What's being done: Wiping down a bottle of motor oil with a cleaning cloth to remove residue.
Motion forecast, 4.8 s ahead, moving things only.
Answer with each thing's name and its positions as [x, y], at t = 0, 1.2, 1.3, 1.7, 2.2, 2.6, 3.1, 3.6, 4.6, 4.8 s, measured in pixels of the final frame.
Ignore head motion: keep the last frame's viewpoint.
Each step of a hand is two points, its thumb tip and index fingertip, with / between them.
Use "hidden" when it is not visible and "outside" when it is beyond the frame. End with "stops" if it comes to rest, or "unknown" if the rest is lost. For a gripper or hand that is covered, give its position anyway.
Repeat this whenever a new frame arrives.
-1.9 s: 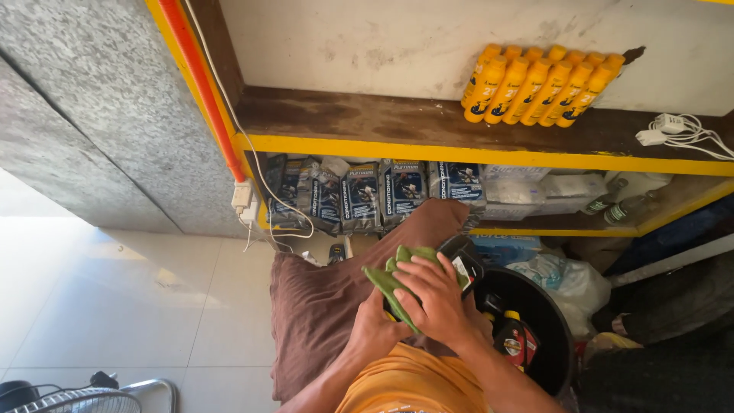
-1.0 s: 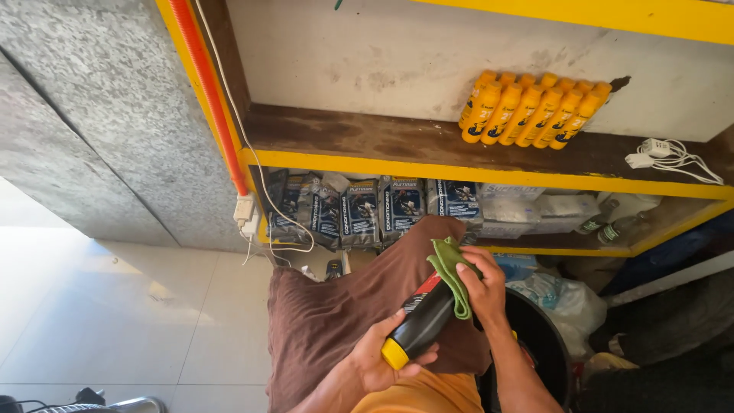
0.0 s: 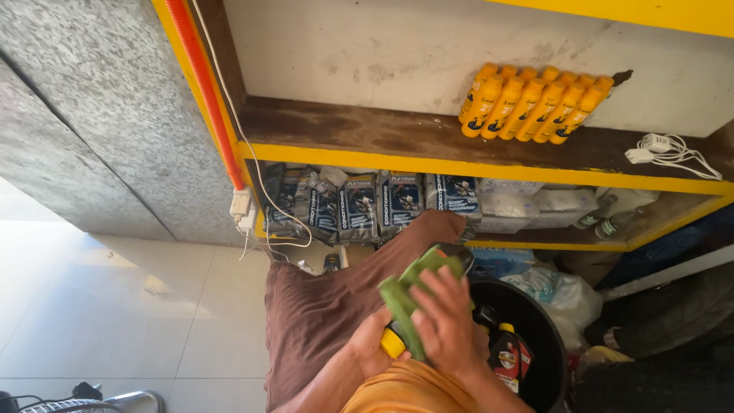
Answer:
green cleaning cloth: [413, 296] [452, 262] [460, 264] [421, 307] [446, 276] [436, 279] [414, 297] [412, 306] [459, 255] [441, 260]
left hand: [398, 307]/[411, 313] [402, 333]/[393, 286] [377, 302]/[385, 310] [404, 314]/[415, 307] [411, 326]/[402, 294] [387, 307]/[412, 320] [376, 291]/[414, 307] [370, 295]/[403, 301] [414, 329]/[402, 288] [400, 315]/[400, 290]
right hand: [416, 313]/[412, 291] [463, 255]/[461, 244] [472, 257]/[467, 248] [427, 320]/[418, 308] [456, 268]/[457, 246] [442, 275]/[441, 255] [414, 306]/[410, 276] [399, 334]/[393, 294] [464, 249]/[463, 242] [434, 270]/[439, 249]

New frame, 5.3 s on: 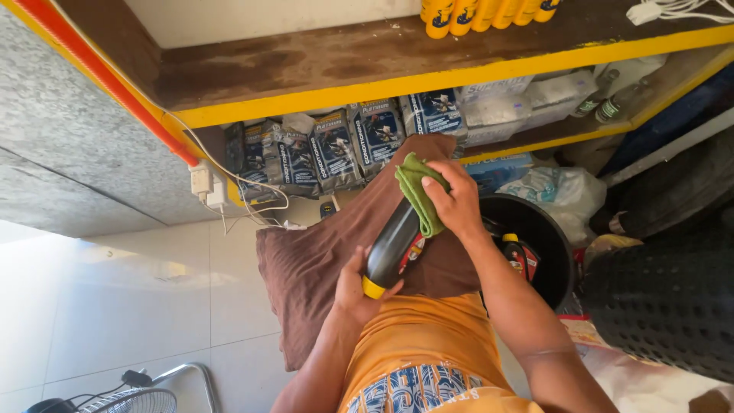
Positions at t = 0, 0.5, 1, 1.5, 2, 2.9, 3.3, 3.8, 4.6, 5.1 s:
black motor oil bottle with yellow cap: [401, 239] [408, 243] [414, 238] [415, 237] [414, 239] [413, 236] [421, 224] [422, 243] [418, 229] [412, 244]
green cleaning cloth: [420, 193] [411, 214] [427, 203] [431, 196] [425, 203] [428, 189] [386, 237] [451, 195] [395, 247] [414, 221]
left hand: [358, 246]/[374, 245] [382, 249]/[380, 232] [381, 251]/[399, 247] [354, 239]/[396, 242] [352, 241]/[395, 242] [392, 270]/[399, 258] [403, 286]/[391, 238] [386, 246]/[425, 256] [363, 246]/[396, 251] [350, 234]/[400, 237]
right hand: [422, 180]/[424, 164] [401, 228]/[396, 217] [426, 202]/[429, 178] [433, 188]/[436, 164] [422, 201]/[423, 176] [431, 179]/[437, 160] [381, 255]/[374, 240] [462, 182]/[454, 170] [383, 276]/[374, 247] [405, 233]/[409, 196]

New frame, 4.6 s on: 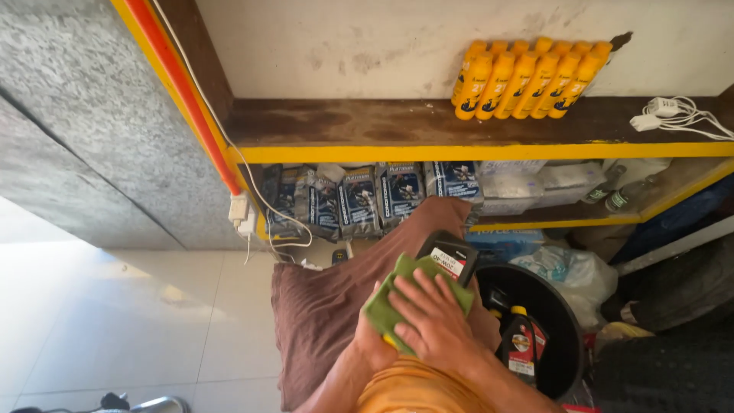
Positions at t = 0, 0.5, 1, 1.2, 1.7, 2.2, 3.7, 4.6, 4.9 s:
black motor oil bottle with yellow cap: [434, 285] [427, 299] [426, 298] [428, 284] [428, 293] [422, 298] [428, 313] [421, 335] [395, 286]
green cleaning cloth: [411, 298] [431, 276] [439, 258] [409, 293] [425, 278] [434, 274] [433, 281] [478, 323] [441, 327]
left hand: [380, 294]/[410, 303] [369, 281]/[415, 290] [362, 283]/[410, 290] [363, 286]/[403, 286] [365, 281]/[412, 290] [371, 288]/[406, 296] [398, 305]/[429, 318] [330, 276]/[389, 290] [393, 304]/[364, 256]
right hand: [398, 324]/[391, 296] [421, 286]/[427, 253] [437, 257]/[445, 229] [396, 324]/[392, 287] [415, 293]/[418, 261] [425, 279]/[432, 251] [439, 280]/[435, 272] [470, 308]/[438, 302] [444, 326]/[438, 280]

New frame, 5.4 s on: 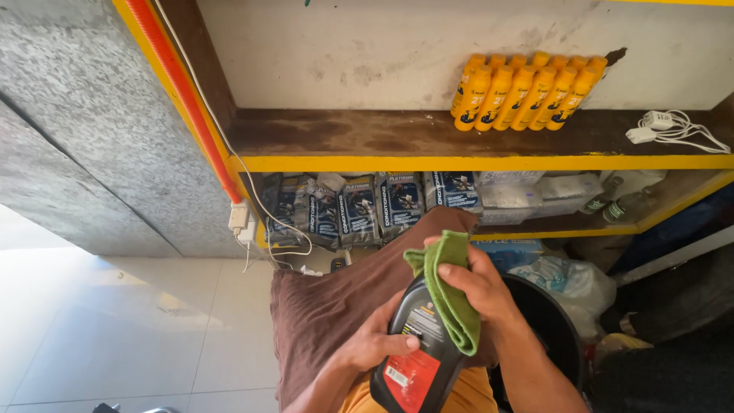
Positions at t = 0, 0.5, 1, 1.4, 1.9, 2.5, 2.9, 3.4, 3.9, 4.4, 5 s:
black motor oil bottle with yellow cap: [422, 342] [436, 329] [435, 291] [420, 277] [419, 277] [399, 295] [411, 286] [424, 280] [420, 307] [425, 309] [421, 292]
green cleaning cloth: [448, 289] [462, 276] [443, 270] [448, 290] [438, 284] [442, 290] [436, 279] [456, 262] [427, 294] [434, 294] [464, 290]
left hand: [415, 345]/[424, 294] [431, 342]/[435, 287] [462, 310]/[432, 268] [428, 308]/[404, 275] [417, 297]/[418, 240] [372, 312]/[365, 276] [402, 327]/[406, 285] [413, 307]/[390, 266] [428, 337]/[408, 287] [434, 340]/[415, 289] [408, 307]/[388, 271]
right hand: [444, 272]/[430, 246] [464, 274]/[458, 229] [433, 272]/[438, 246] [457, 297]/[451, 256] [424, 305]/[433, 250] [443, 291]/[433, 272] [442, 283]/[429, 252] [462, 249]/[454, 245] [433, 301]/[422, 272] [442, 299]/[427, 273] [476, 283]/[468, 274]

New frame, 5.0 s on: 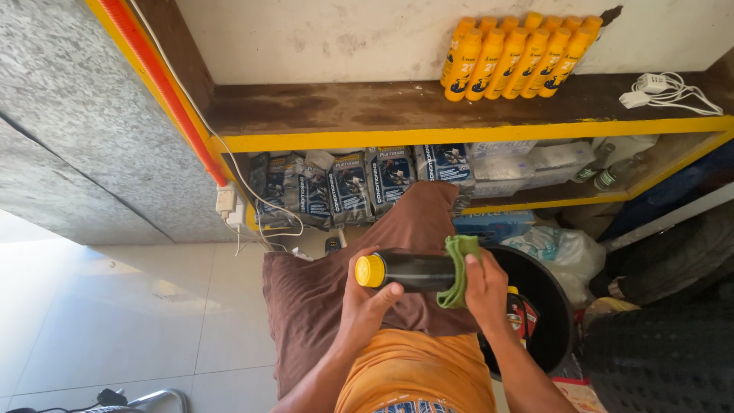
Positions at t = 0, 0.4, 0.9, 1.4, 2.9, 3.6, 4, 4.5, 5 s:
black motor oil bottle with yellow cap: [414, 272] [413, 284] [406, 268] [403, 282] [406, 258] [413, 304] [432, 296] [451, 270] [433, 265]
green cleaning cloth: [458, 268] [408, 279] [447, 263] [421, 259] [451, 251] [440, 287] [481, 276] [501, 240] [441, 257]
left hand: [400, 288]/[379, 252] [401, 299]/[391, 260] [386, 291]/[371, 253] [403, 321]/[390, 270] [405, 283]/[372, 243] [414, 264]/[401, 225] [411, 335]/[418, 278] [436, 317]/[427, 256] [444, 294]/[420, 241]
right hand: [470, 261]/[462, 252] [405, 287]/[399, 257] [456, 256]/[450, 239] [434, 251]/[419, 235] [468, 234]/[453, 232] [414, 277]/[425, 236] [478, 255]/[476, 216] [490, 220]/[488, 202] [424, 269]/[437, 225]

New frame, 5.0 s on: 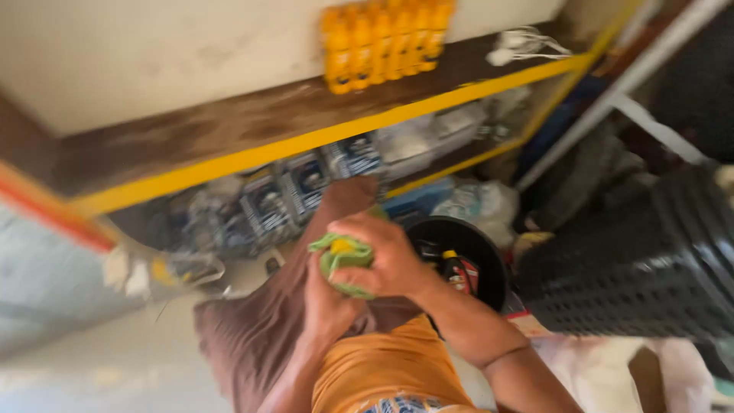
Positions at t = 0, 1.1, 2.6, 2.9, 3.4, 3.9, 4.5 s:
black motor oil bottle with yellow cap: [346, 266] [346, 269] [342, 278] [324, 277] [342, 299] [368, 260] [369, 304]
green cleaning cloth: [345, 259] [395, 251] [371, 240] [380, 255] [374, 312] [401, 265] [396, 243]
left hand: [367, 289]/[335, 244] [320, 294]/[294, 255] [338, 334]/[314, 293] [290, 304]/[264, 268] [317, 264]/[300, 234] [373, 324]/[331, 246] [361, 343]/[359, 295]
right hand: [331, 277]/[332, 228] [359, 284]/[367, 253] [364, 213]/[356, 212] [378, 231]/[358, 217] [348, 307]/[340, 257] [389, 254]/[401, 201] [375, 237]/[368, 199]

